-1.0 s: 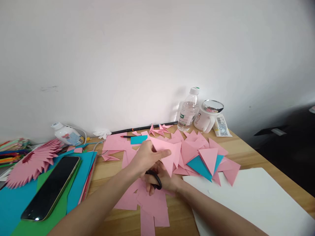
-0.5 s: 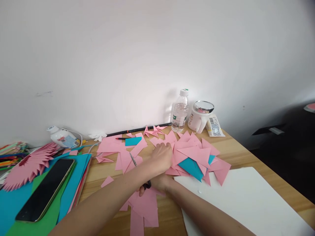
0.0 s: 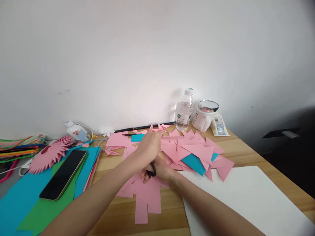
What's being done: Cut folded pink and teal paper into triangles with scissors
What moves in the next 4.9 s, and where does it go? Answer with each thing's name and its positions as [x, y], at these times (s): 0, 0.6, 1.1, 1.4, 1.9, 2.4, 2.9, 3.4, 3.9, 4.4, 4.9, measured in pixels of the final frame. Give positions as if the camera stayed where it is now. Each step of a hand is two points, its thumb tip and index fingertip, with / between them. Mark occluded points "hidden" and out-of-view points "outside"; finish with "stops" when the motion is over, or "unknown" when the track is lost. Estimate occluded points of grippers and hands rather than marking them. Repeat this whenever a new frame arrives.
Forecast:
black-handled scissors: [152, 168] [157, 150] [158, 149] [157, 149] [145, 162] [146, 162] stops
folded pink paper sheet: [168, 138] [140, 147] [143, 140] [143, 140] [131, 131] [136, 134] stops
left hand: [162, 137]/[166, 135] [124, 142]/[124, 133] [144, 145]/[143, 152] [145, 149]/[143, 154] [136, 138]/[136, 144] [141, 143]/[140, 150] stops
right hand: [140, 166]/[140, 169] [147, 155]/[150, 152] [146, 151]/[150, 147] [144, 150]/[151, 150] [136, 171]/[139, 164] [136, 169]/[141, 165] [137, 167]/[141, 163] [137, 167]/[142, 165] stops

